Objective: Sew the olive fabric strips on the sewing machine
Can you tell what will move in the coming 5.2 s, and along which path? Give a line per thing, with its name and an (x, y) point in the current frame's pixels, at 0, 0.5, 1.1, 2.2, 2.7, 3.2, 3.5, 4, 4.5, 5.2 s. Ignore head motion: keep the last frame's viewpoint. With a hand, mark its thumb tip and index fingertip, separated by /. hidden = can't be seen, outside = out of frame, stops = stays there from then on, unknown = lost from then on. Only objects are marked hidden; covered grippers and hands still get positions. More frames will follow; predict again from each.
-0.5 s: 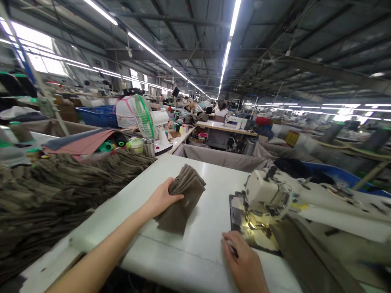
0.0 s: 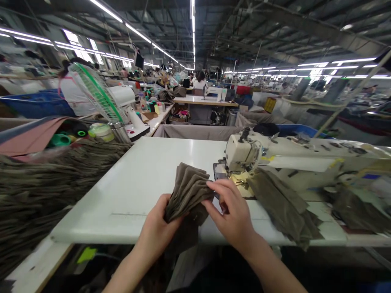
neat stack of olive fabric strips: (188, 199) (189, 197) (193, 199) (196, 213) (164, 189) (137, 170) stops
olive fabric strip with label: hidden hidden hidden hidden hidden (276, 194) (292, 196) (245, 208) (232, 210) (229, 206)
left hand: (184, 209)/(178, 203) (180, 208)/(178, 197) (180, 210)/(180, 197) (180, 220)/(186, 200) unknown
right hand: (208, 199)/(207, 185) (216, 220)/(214, 217) (222, 211)/(214, 205) (219, 210)/(218, 209) (267, 195)/(262, 195) (300, 195)/(297, 196) (329, 205)/(325, 198) (270, 227)/(268, 226) (261, 228)/(258, 234) (253, 232)/(247, 228)

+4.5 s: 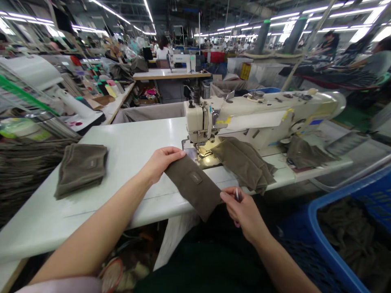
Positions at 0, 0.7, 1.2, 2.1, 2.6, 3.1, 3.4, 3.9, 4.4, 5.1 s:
olive fabric strip with label: (193, 184) (194, 181) (193, 179) (192, 179) (192, 179) (192, 171) (191, 170) (191, 165) (190, 157) (188, 148)
left hand: (187, 154)/(183, 157) (195, 154)/(192, 158) (194, 152)/(191, 156) (193, 152)/(191, 155) (193, 151)/(190, 154) (198, 201)/(205, 193) (200, 200)/(205, 192) (201, 191)/(203, 182) (199, 180)/(202, 173) (197, 167)/(198, 163)
right hand: (220, 193)/(221, 198) (215, 198)/(210, 196) (212, 195)/(208, 197) (213, 198)/(208, 200) (212, 197)/(208, 197) (217, 203)/(206, 198) (216, 201)/(206, 197) (210, 188)/(204, 185) (208, 183)/(202, 177) (211, 190)/(204, 185)

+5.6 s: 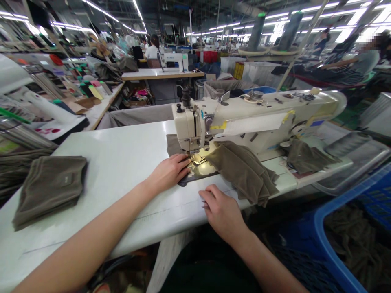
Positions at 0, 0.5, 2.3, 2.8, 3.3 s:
neat stack of olive fabric strips: (51, 189) (51, 189) (24, 205) (26, 206) (30, 206)
olive fabric strip with label: (178, 151) (177, 149) (45, 191) hidden hidden
left hand: (191, 168)/(192, 164) (190, 166)/(192, 162) (44, 186)/(23, 185) unknown

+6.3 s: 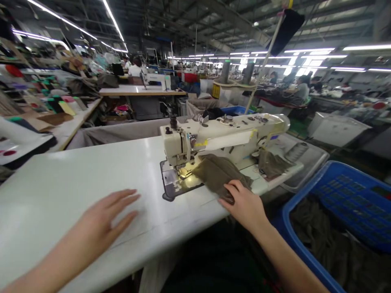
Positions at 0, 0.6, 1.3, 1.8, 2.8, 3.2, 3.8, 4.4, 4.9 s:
loose pile of olive fabric strips: (221, 175) (222, 168) (225, 169) (225, 165) (229, 162) (238, 177) (230, 180) (234, 197) (234, 181)
right hand: (223, 194)/(224, 184) (230, 184)/(233, 176) (239, 167)/(236, 162) (227, 181)/(231, 172) (241, 174)/(241, 173) (249, 178)/(248, 180) (243, 180)/(245, 185) (265, 174)/(262, 175) (251, 170)/(252, 176)

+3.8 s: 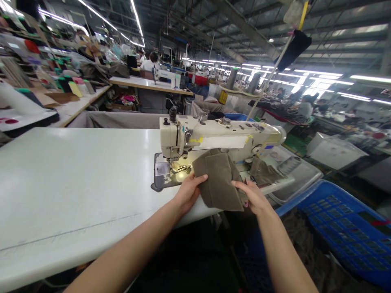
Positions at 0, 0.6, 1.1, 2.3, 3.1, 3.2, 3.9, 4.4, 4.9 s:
loose pile of olive fabric strips: (219, 181) (219, 197) (223, 183) (224, 177) (218, 172) stops
left hand: (209, 177)/(207, 171) (219, 186)/(222, 175) (226, 170)/(233, 163) (226, 160)/(232, 154) (165, 175)/(163, 174) (161, 171)/(158, 172) (165, 170)/(161, 173) stops
right hand: (231, 182)/(233, 187) (252, 179)/(250, 180) (241, 174)/(241, 180) (235, 169)/(232, 163) (186, 212)/(187, 207) (184, 215)/(185, 205) (182, 212)/(184, 211) (183, 217)/(178, 219) (182, 216)/(176, 219)

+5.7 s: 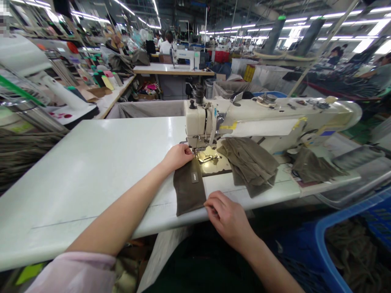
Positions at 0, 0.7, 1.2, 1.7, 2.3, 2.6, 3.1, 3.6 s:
olive fabric strip with label: (189, 186) (188, 177) (188, 173) (187, 163) (185, 154) (184, 151) (182, 145) (180, 143)
left hand: (191, 155)/(189, 159) (194, 214)/(203, 203) (199, 204)/(202, 194) (198, 191)/(201, 184) (195, 177)/(197, 172) (195, 171)/(196, 167) (195, 164)/(194, 162) (194, 162)/(196, 160)
right hand: (209, 206)/(205, 208) (216, 213)/(202, 205) (212, 202)/(202, 197) (233, 182)/(224, 178) (272, 178)/(263, 169) (272, 178)/(262, 169) (274, 174)/(266, 167) (279, 165)/(273, 162)

